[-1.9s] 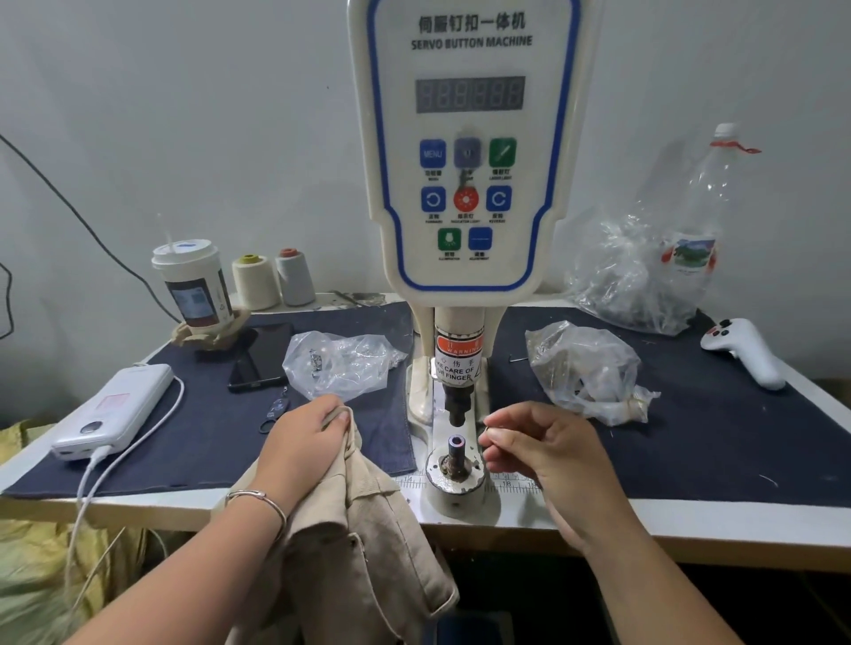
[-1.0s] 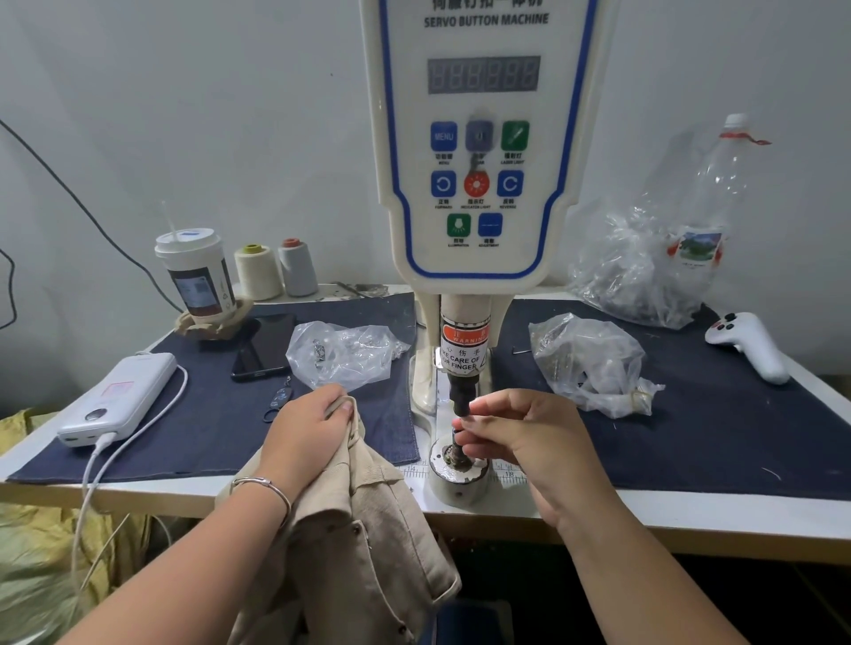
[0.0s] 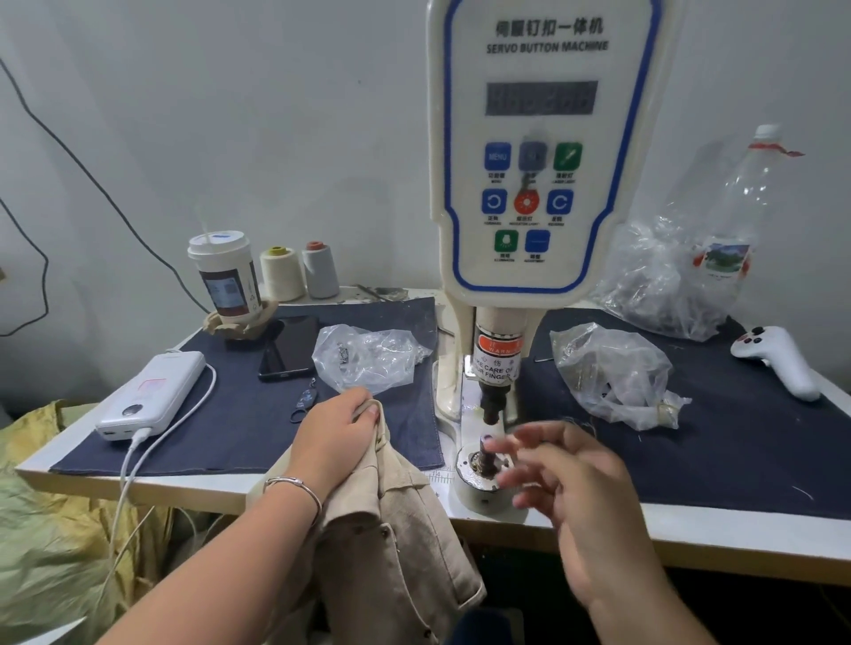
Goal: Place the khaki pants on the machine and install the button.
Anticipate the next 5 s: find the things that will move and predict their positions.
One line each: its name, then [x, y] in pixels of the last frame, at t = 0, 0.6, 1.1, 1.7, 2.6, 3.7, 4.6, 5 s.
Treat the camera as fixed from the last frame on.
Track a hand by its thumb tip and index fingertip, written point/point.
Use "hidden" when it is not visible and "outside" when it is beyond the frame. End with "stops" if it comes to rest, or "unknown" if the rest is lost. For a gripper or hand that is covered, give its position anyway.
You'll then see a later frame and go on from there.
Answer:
khaki shorts: [386, 539] [378, 533] [367, 530] [376, 536] [377, 552] [379, 549] [386, 553] [410, 607]
small metal button stud: hidden hidden hidden hidden hidden [539, 429] [499, 431] [508, 446]
left hand: [370, 402]/[366, 418] [367, 404]/[375, 411] [367, 404]/[365, 420] [371, 403]/[375, 416] [373, 405]/[359, 427] [364, 403]/[350, 425] [367, 404]/[355, 427] [423, 512]/[414, 537]
right hand: [514, 457]/[508, 442] [350, 363]/[358, 356] [351, 365]/[336, 361] [354, 341]/[347, 345] [619, 459]/[613, 455] [542, 432]/[543, 436] [502, 435]/[500, 433] [471, 516]/[461, 487]

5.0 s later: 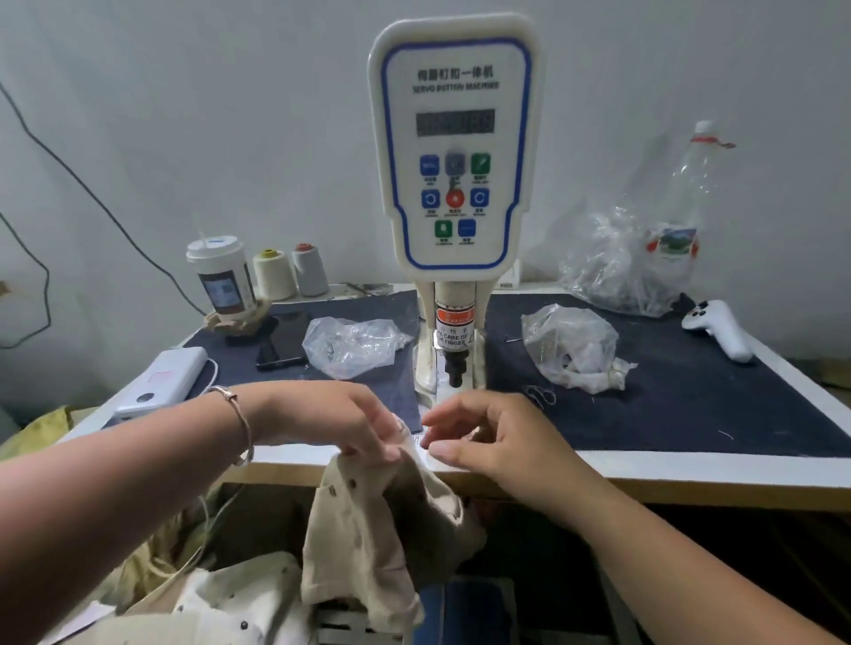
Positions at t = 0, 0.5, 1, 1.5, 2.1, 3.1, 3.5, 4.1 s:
khaki shorts: [386, 525] [495, 557] [464, 505] [470, 493] [466, 499] [470, 517] [413, 554] [481, 604]
left hand: [396, 454]/[388, 473] [445, 438]/[429, 461] [424, 409]/[412, 423] [429, 405]/[417, 418] [417, 412]/[414, 422] [427, 434]/[420, 438] [431, 419]/[428, 419] [419, 488]/[431, 453]
right hand: [431, 450]/[423, 429] [515, 463]/[532, 465] [482, 402]/[486, 412] [492, 401]/[496, 413] [493, 406]/[496, 415] [500, 419]/[514, 426] [489, 584]/[458, 526] [444, 487]/[425, 482]

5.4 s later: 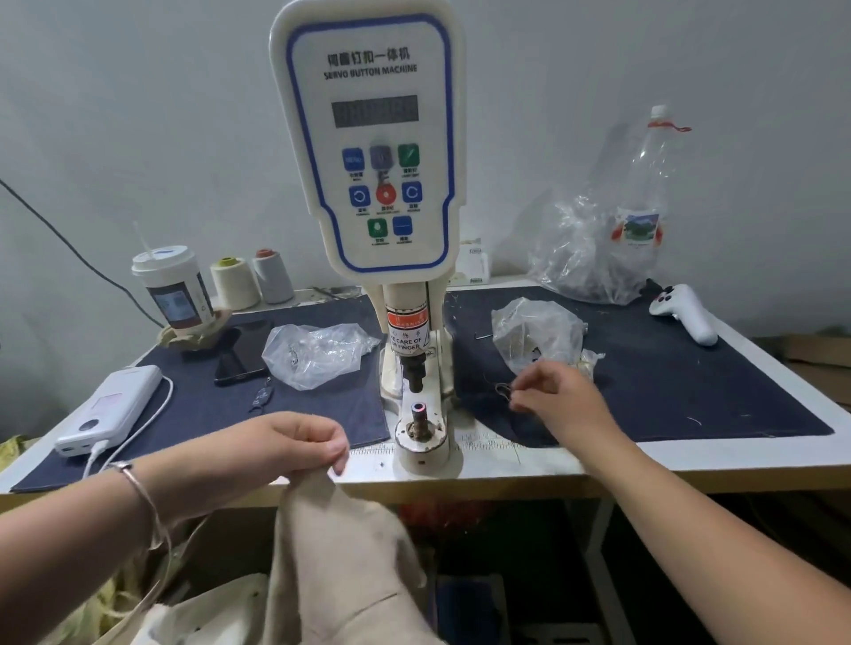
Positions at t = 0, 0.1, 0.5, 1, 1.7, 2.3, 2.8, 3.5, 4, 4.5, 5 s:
khaki shorts: [346, 572] [301, 552] [356, 491] [368, 496] [352, 509] [352, 522] [355, 520] [352, 515] [354, 507] stops
left hand: [359, 443]/[332, 473] [353, 432]/[333, 462] [341, 384]/[352, 394] [335, 401]/[345, 404] [327, 423]/[335, 430] [327, 422]/[335, 431] [326, 421]/[335, 429] [323, 422]/[335, 427] [328, 414]/[340, 417] [328, 411]/[331, 421] [326, 412]/[332, 417]
right hand: [517, 395]/[512, 390] [553, 364]/[540, 358] [520, 354]/[529, 359] [523, 356]/[528, 357] [537, 343]/[534, 345] [427, 394]/[426, 387] [415, 399]/[413, 386] [405, 432]/[399, 415] [294, 352]/[296, 345] [305, 348]/[304, 340] [305, 339]/[308, 334]

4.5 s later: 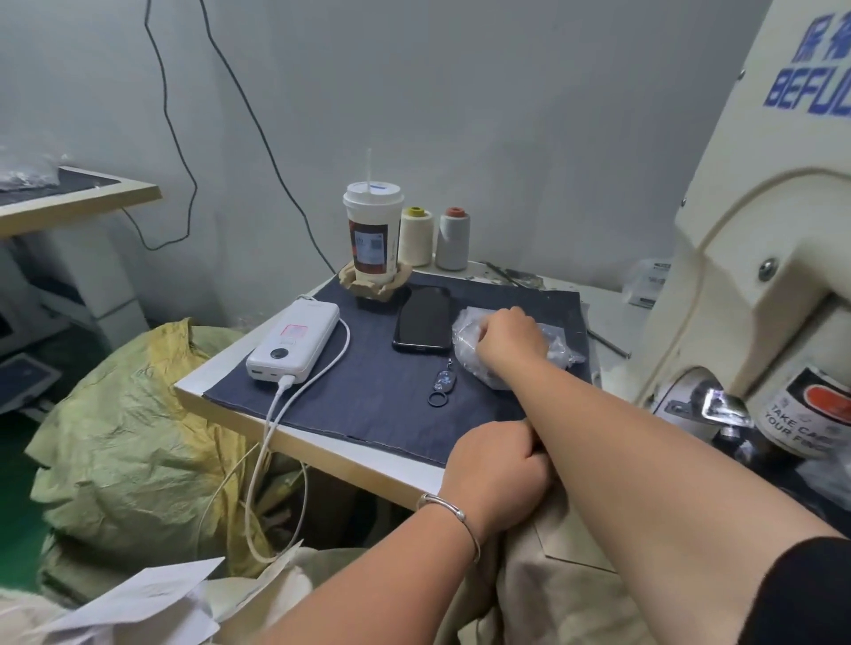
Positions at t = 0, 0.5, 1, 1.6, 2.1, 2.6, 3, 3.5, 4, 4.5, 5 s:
khaki shorts: [558, 579] [560, 582] [558, 578] [551, 578] [551, 603] [550, 609] [554, 610] [551, 609] outside outside outside
small metal button stud: hidden hidden hidden hidden hidden [792, 543] [714, 497] [712, 491] [765, 534] stops
left hand: [546, 441]/[542, 451] [541, 440]/[543, 447] [542, 439]/[536, 448] [545, 442]/[537, 453] [542, 448]/[525, 468] [548, 455]/[549, 471] [541, 452]/[553, 467] [541, 451]/[553, 466] [663, 558]/[692, 564] outside outside
right hand: [494, 338]/[489, 326] [498, 328]/[497, 321] [494, 337]/[492, 324] [504, 318]/[505, 311] [507, 341]/[502, 347] [791, 546]/[810, 558] [717, 499]/[736, 498] [716, 500]/[733, 498] outside/[850, 580] outside outside

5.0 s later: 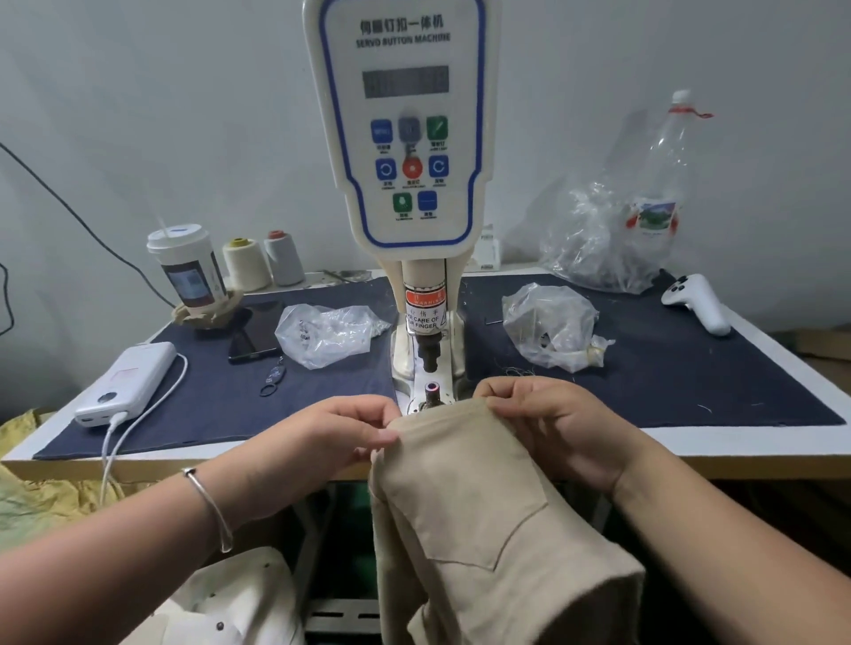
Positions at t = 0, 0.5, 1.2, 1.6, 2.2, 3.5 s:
khaki shorts: [479, 525] [451, 488] [450, 494] [450, 495] [452, 492] outside
left hand: [396, 447]/[391, 448] [403, 399]/[395, 406] [394, 396]/[389, 407] [395, 399]/[392, 409] [397, 398]/[393, 410] [554, 596]/[552, 596]
right hand: [477, 411]/[482, 417] [473, 384]/[483, 393] [469, 387]/[477, 394] [470, 387]/[474, 395] [472, 389]/[477, 396] [639, 467]/[636, 499]

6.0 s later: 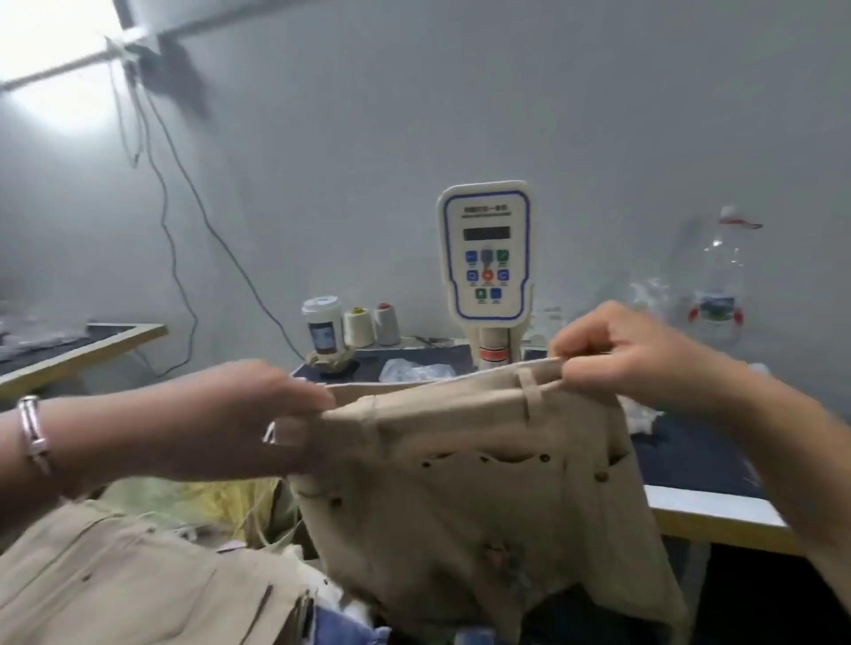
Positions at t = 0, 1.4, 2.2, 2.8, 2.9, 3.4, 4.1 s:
khaki shorts: [479, 492] outside hidden hidden hidden hidden hidden
left hand: [323, 469]/[316, 451] outside outside outside outside outside outside
right hand: [554, 379]/[581, 398] outside outside unknown

